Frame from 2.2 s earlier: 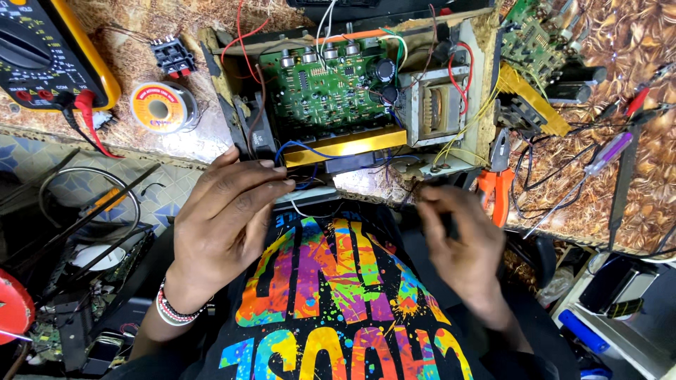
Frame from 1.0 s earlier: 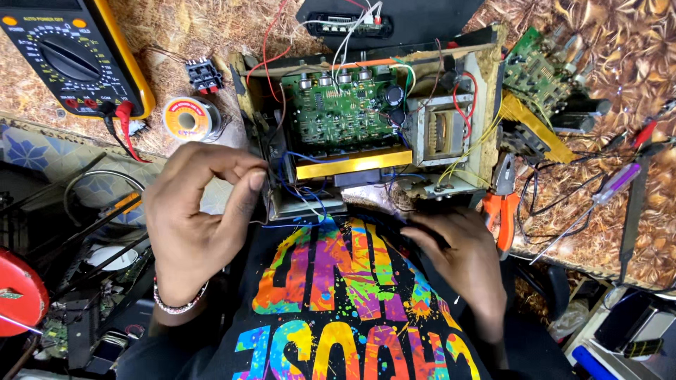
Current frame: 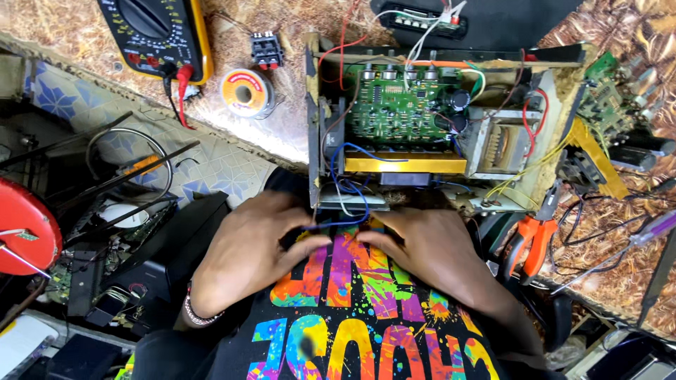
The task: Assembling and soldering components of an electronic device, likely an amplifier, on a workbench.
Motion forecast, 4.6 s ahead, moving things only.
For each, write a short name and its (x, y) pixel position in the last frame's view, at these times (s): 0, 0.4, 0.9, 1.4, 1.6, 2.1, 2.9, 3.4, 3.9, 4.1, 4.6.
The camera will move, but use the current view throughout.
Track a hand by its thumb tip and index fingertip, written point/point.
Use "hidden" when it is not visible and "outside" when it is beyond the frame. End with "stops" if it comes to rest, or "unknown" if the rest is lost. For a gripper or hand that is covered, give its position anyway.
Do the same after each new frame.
thin white wire: (344, 203) (396, 221) (455, 182) (392, 273) (376, 276) (295, 292) (318, 205) (306, 228) (305, 235) (308, 230) (292, 220)
left hand: (328, 243)/(314, 230) (285, 207)/(281, 210) (267, 160)/(262, 172) (335, 274)/(330, 220) (339, 223)/(325, 163) (326, 216)/(318, 208) (351, 300)/(367, 270) (281, 280)/(341, 284) (255, 329)/(316, 310) (256, 340)/(299, 310) (298, 260)/(311, 220)
right hand: (360, 239)/(372, 222) (421, 252)/(424, 254) (559, 191)/(531, 191) (439, 362)/(431, 351) (423, 362)/(396, 339) (340, 316)/(312, 299) (332, 185)/(345, 175) (336, 173)/(348, 124) (332, 191)/(323, 179) (365, 193)/(343, 189) (404, 199)/(398, 180)

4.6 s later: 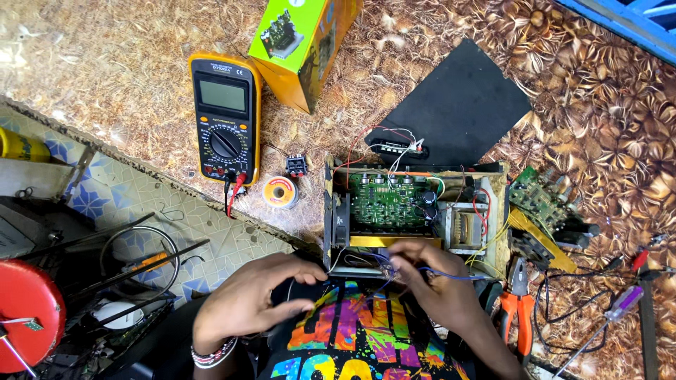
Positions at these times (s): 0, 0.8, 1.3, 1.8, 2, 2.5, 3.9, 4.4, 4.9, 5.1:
thin white wire: (312, 274) (292, 237) (331, 250) hidden hidden hidden hidden hidden hidden hidden
left hand: (314, 307)/(324, 278) (310, 237)/(311, 232) (268, 203)/(238, 139) (336, 242)/(347, 224) (340, 247)/(351, 234) (345, 264)/(352, 242) (395, 306)/(405, 275) (404, 296)/(410, 282) (391, 288)/(403, 282) (391, 284)/(392, 274)
right hand: (393, 264)/(388, 251) (388, 324)/(380, 292) (461, 287)/(457, 257) outside/(403, 348) outside/(371, 374) (384, 306)/(364, 253) (435, 309)/(406, 286) (428, 288)/(430, 279) (424, 271)/(413, 275) (420, 271)/(410, 273)

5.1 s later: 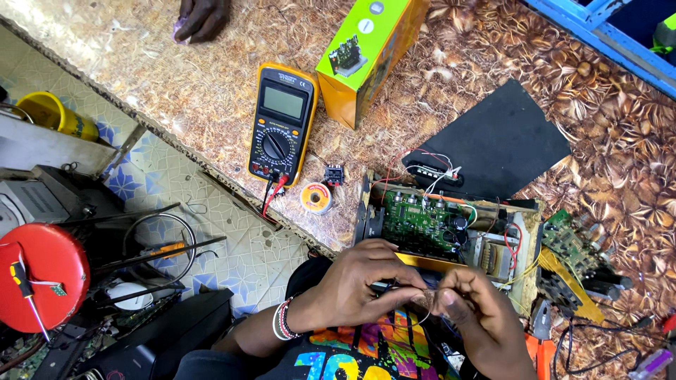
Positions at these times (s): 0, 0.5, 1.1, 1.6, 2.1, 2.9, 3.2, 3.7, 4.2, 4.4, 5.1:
left hand: (421, 294)/(423, 285) (425, 297)/(427, 289) (421, 301)/(424, 292) (420, 305)/(422, 296) (418, 322)/(418, 308) (404, 304)/(425, 310) (404, 304)/(416, 291) (398, 303)/(402, 300) (399, 282)/(408, 273) (354, 242)/(363, 234) (322, 231)/(292, 188)
right hand: (446, 290)/(436, 292) (451, 293)/(436, 298) (438, 284)/(425, 303) (405, 305)/(403, 301) (400, 309)/(401, 303) (399, 309)/(409, 316) (400, 313)/(388, 295) (411, 306)/(408, 293) (395, 304)/(399, 297) (436, 303)/(437, 297) (483, 282)/(489, 276)

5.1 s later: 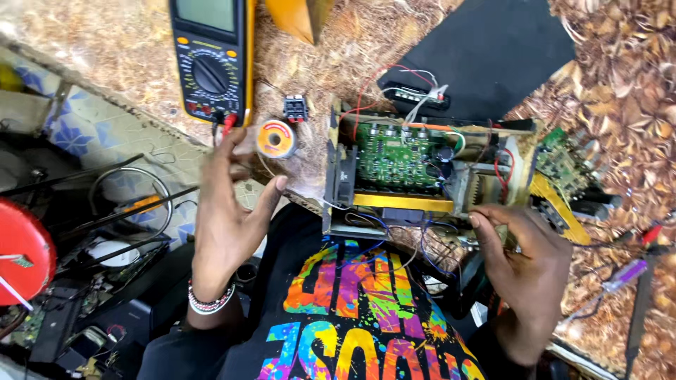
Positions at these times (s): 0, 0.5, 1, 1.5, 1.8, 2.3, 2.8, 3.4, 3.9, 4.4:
thin white wire: (290, 190) (255, 171) (288, 190) (323, 210) stops
left hand: (284, 180)/(238, 130) (262, 171)/(220, 122) (343, 160)/(339, 140) (345, 154)/(339, 135) (338, 152)/(340, 135) (337, 152)/(341, 137) (326, 150)/(339, 134) (334, 151)/(337, 134) (337, 151)/(335, 131) (265, 113)/(256, 77)
right hand: (471, 218)/(478, 211) (455, 215)/(460, 204) (450, 219)/(449, 201) (458, 220)/(455, 198) (457, 215)/(453, 197) (456, 215)/(453, 196) (453, 221)/(447, 202) (448, 217)/(445, 196) (447, 216)/(441, 197) (473, 211)/(468, 199)

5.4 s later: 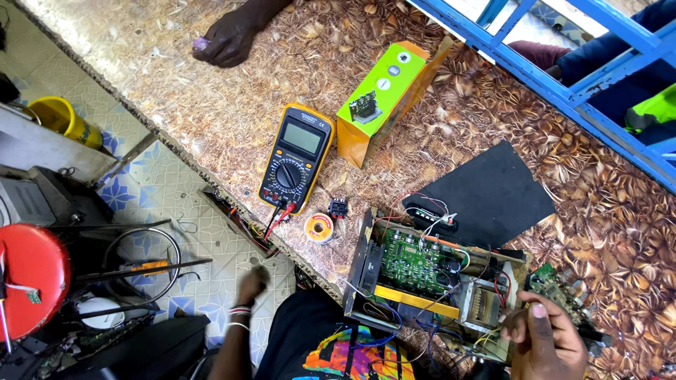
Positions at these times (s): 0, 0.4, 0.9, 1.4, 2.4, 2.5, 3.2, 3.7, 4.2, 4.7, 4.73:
left hand: (278, 273)/(274, 267) (310, 292)/(312, 287) (295, 282)/(304, 276) (302, 294)/(306, 290) (392, 296)/(375, 228) (398, 307)/(379, 223) (382, 308)/(403, 216) (388, 304)/(403, 217) (384, 291)/(385, 212) (384, 323)/(389, 304) (387, 327)/(391, 306)
right hand: (535, 303)/(524, 291) (540, 308)/(528, 295) (540, 308)/(530, 298) (578, 339)/(575, 330) (524, 344)/(526, 338) (525, 343)/(526, 335) (447, 318)/(527, 289) (450, 311)/(519, 290) (459, 316)/(520, 284) (425, 345)/(434, 319) (426, 346)/(434, 319)

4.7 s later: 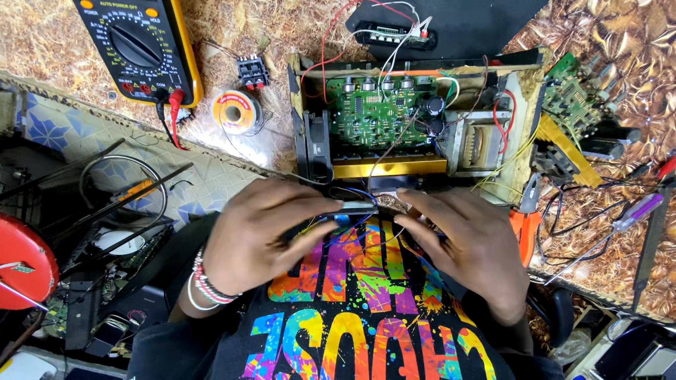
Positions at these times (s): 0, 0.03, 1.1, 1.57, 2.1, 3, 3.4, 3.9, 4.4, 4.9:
soldering iron with clear handle: hidden hidden hidden hidden hidden (627, 268) (621, 264) (629, 268) (640, 260) (633, 258)
left hand: (337, 230)/(338, 204) (343, 232)/(342, 205) (383, 235)/(407, 206) (408, 184)/(411, 164) (418, 219)/(402, 214) (415, 188)/(442, 151) (420, 171)/(451, 127) (429, 182)/(446, 136) (425, 187)/(419, 178) (423, 197)/(411, 202)
right hand: (402, 226)/(407, 194) (403, 226)/(408, 193) outside unknown

